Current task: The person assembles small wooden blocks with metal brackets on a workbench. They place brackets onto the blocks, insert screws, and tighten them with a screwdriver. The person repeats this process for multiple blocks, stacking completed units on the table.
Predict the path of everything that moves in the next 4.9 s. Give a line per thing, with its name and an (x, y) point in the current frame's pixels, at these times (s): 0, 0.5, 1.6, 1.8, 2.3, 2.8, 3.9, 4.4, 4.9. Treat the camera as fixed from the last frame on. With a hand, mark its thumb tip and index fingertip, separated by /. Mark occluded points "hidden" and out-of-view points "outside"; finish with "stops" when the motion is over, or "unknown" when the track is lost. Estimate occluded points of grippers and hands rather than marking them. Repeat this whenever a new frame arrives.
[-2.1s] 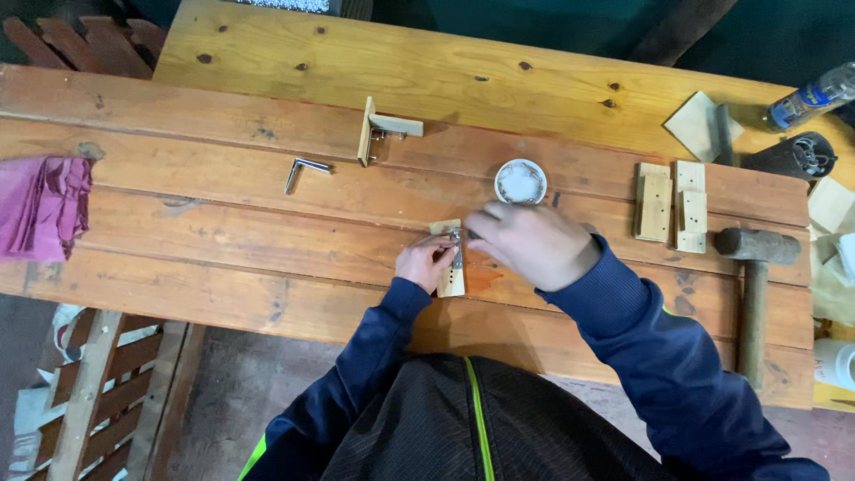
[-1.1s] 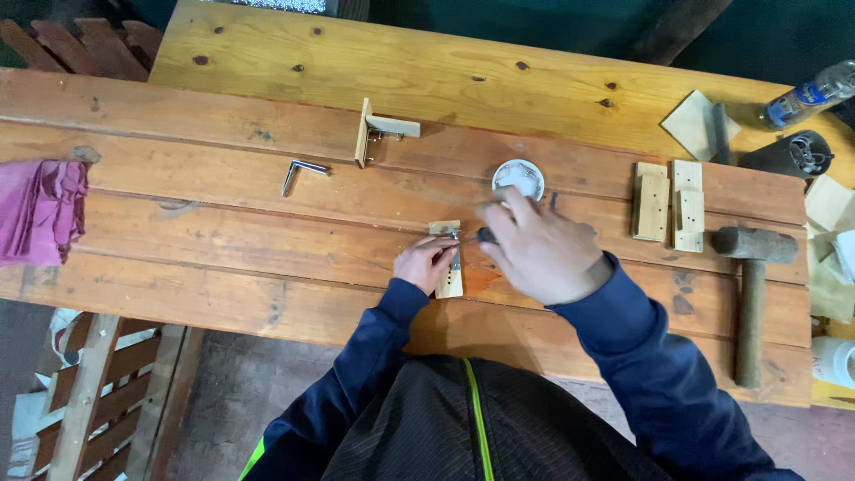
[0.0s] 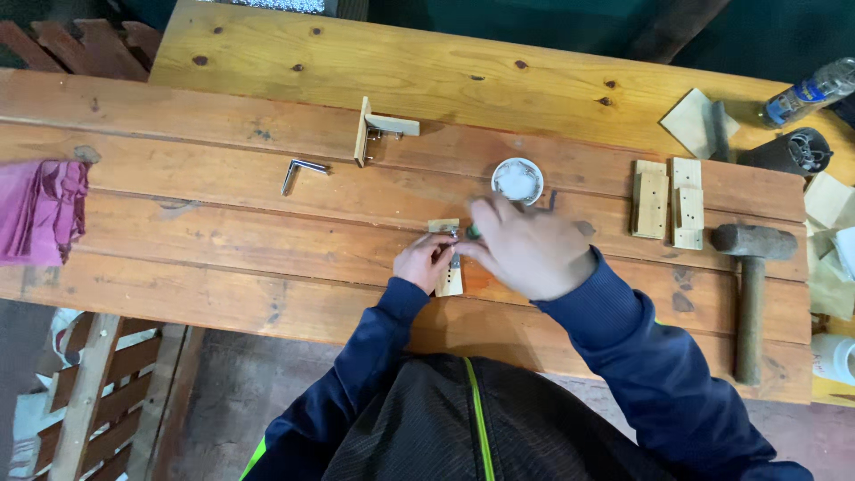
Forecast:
black and green screwdriver: (472, 232) (468, 227) (535, 271) (555, 278) stops
wooden blocks joined by a bracket: (449, 261) (448, 261) (446, 265) (447, 266) (441, 260) (437, 256) (443, 261) (463, 225) (441, 118)
left hand: (453, 248)/(454, 240) (452, 248)/(452, 240) (457, 257)/(460, 249) (455, 260)/(457, 254) (448, 263)/(446, 248) (427, 266)/(419, 248) (457, 261)/(450, 253) (452, 238)/(445, 210) (410, 120)/(420, 102)
right hand: (462, 245)/(477, 213) (465, 253)/(461, 236) (553, 291)/(566, 281) (492, 276)/(496, 273) (451, 279)/(465, 261) (462, 278)/(469, 263) (448, 277)/(463, 262) (465, 243)/(481, 244) (458, 140)/(472, 131)

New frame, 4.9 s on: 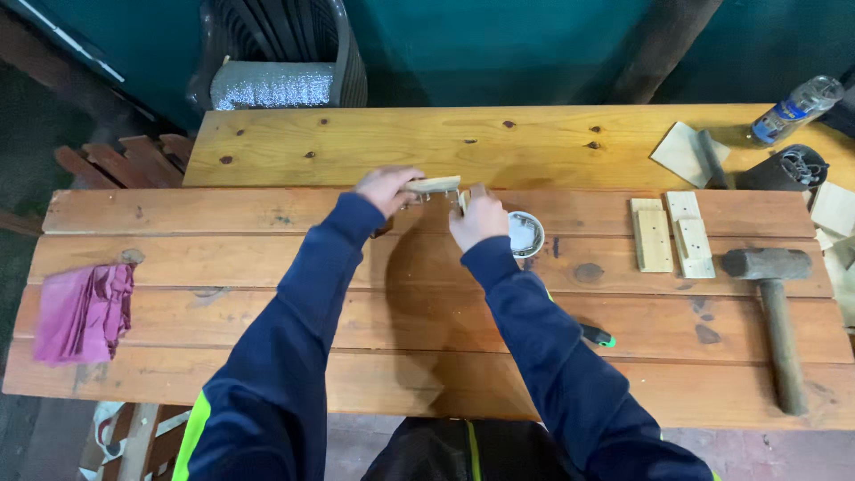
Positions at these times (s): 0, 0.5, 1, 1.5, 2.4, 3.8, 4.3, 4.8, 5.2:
small drilled wooden block: (653, 239) (653, 239) (653, 239) (653, 239) (622, 253) (498, 331) stops
metal L-bracket: (317, 246) (317, 246) (317, 246) (317, 246) (317, 246) (318, 247) (355, 297) (508, 346) (501, 329)
left hand: (413, 195)/(420, 179) (423, 185)/(419, 187) (416, 199)/(420, 194) (428, 192)/(443, 156) (604, 274)/(598, 248) (310, 279)/(301, 272) (338, 314)/(341, 312) (494, 342)/(496, 338) (484, 329)/(485, 322)
right hand: (458, 208)/(470, 198) (462, 209)/(473, 198) (457, 207)/(471, 205) (524, 213)/(537, 226) (628, 285)/(662, 269) (340, 275)/(338, 249) (370, 297)/(371, 291) (525, 342)/(526, 336) (524, 338)/(521, 331)

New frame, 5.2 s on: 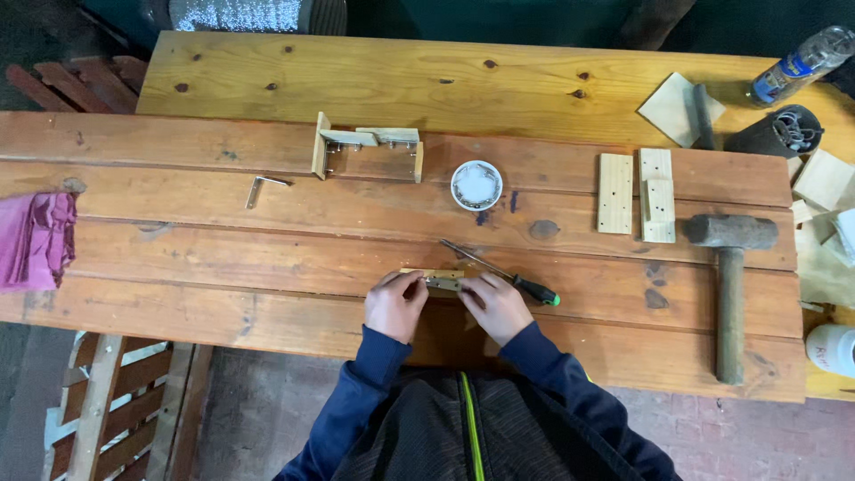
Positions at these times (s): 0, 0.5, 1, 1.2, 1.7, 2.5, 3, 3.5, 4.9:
small drilled wooden block: (434, 279) (434, 279) (434, 279) (434, 279) (447, 288) (424, 270) (430, 261) (437, 262) (441, 263)
metal L-bracket: (442, 282) (442, 276) (437, 276) (435, 277) (437, 279) (363, 293) (407, 269) (420, 274) (425, 276)
left hand: (421, 280)/(423, 274) (427, 278)/(427, 270) (428, 278)/(428, 265) (429, 277)/(428, 267) (428, 277)/(429, 267) (369, 281)/(368, 280) (404, 264)/(400, 252) (416, 275)/(412, 261) (419, 277)/(417, 266)
right hand: (463, 292)/(460, 285) (461, 274)/(460, 271) (458, 277)/(459, 273) (457, 274)/(455, 273) (447, 298)/(453, 272) (433, 289)/(431, 260) (431, 284)/(429, 276) (442, 276)/(445, 274) (444, 280)/(446, 275)

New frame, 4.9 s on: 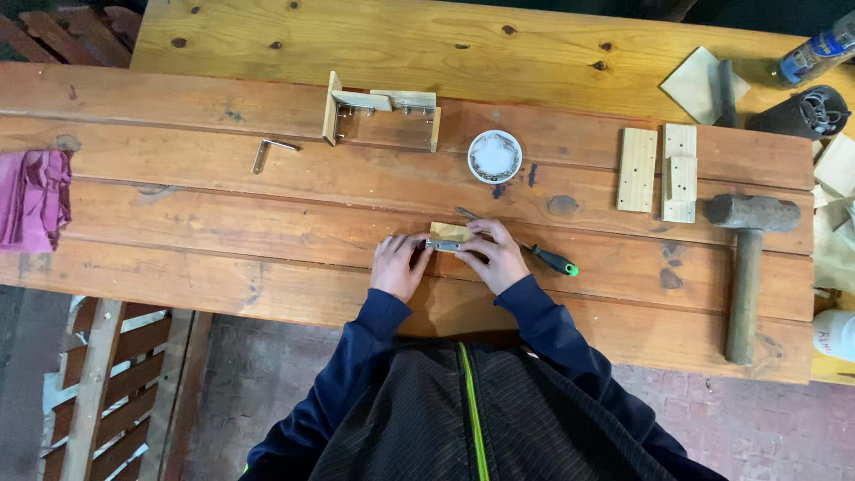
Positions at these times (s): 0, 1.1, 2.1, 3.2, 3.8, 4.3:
left hand: (431, 249)/(429, 237) (440, 254)/(446, 243) (440, 254)/(446, 242) (446, 258)/(442, 250) stops
right hand: (457, 252)/(459, 247) (453, 246)/(457, 238) (455, 243)/(456, 236) (493, 159)/(493, 158) (486, 197)/(485, 192) (455, 242)/(453, 237)

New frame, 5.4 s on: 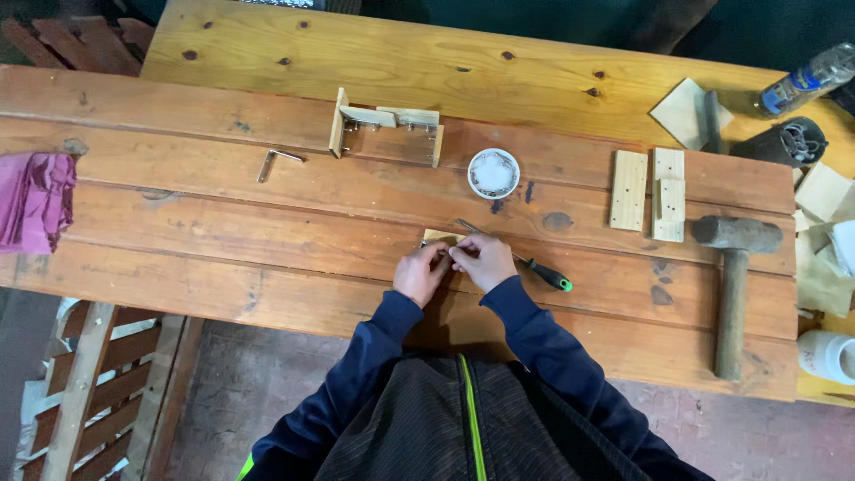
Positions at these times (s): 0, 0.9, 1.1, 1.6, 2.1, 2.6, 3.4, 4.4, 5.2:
black and green screwdriver: (524, 262) (508, 247) (485, 248) (466, 242) (469, 240) (448, 243) (468, 238) (481, 299) (481, 299)
small drilled wooden block: (442, 239) (442, 239) (442, 239) (442, 239) (442, 239) (442, 239) (442, 239) (473, 260) (449, 260)
left hand: (449, 258)/(449, 248) (453, 257)/(450, 250) (451, 259)/(451, 251) (451, 257)/(450, 251) (450, 255)/(449, 250) (452, 256)/(450, 251) (452, 253)/(450, 247) (459, 292)/(446, 256) (463, 298)/(448, 247)
right hand: (452, 252)/(454, 250) (510, 250)/(524, 230) (489, 251)/(506, 230) (470, 246)/(480, 225) (470, 253)/(494, 219) (470, 245)/(473, 239) (472, 247)/(485, 235) (518, 193)/(520, 189) (505, 180)/(505, 176)

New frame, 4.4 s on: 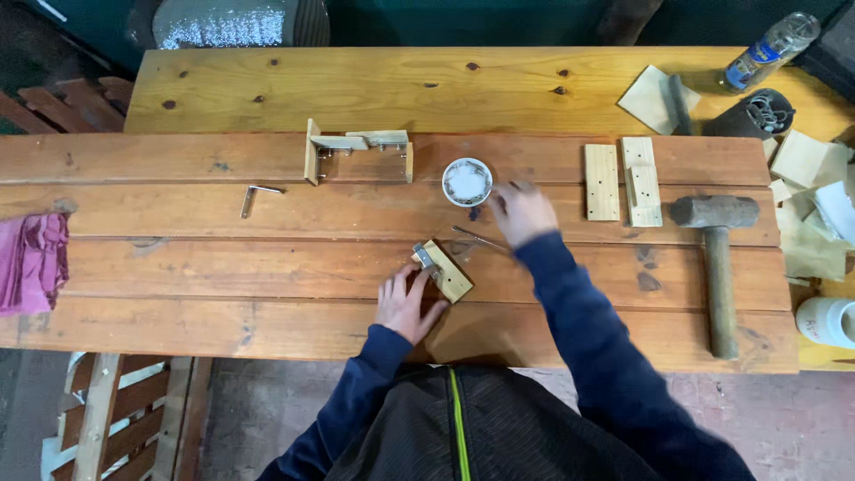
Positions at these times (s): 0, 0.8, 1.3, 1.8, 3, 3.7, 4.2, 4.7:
black and green screwdriver: (492, 244) (492, 244) (492, 244) (492, 244) (492, 244) (489, 312) (475, 256) (456, 245)
left hand: (446, 303)/(430, 269) (450, 309)/(430, 260) (450, 306)/(426, 261) (447, 304)/(428, 259) (426, 257)/(424, 249) stops
right hand: (492, 199)/(494, 194) (481, 187)/(481, 184) (436, 242)/(434, 238) (434, 249)/(432, 242) (428, 251)/(434, 245) (505, 353)/(512, 329) (475, 259)/(518, 237) (468, 251)/(486, 233)

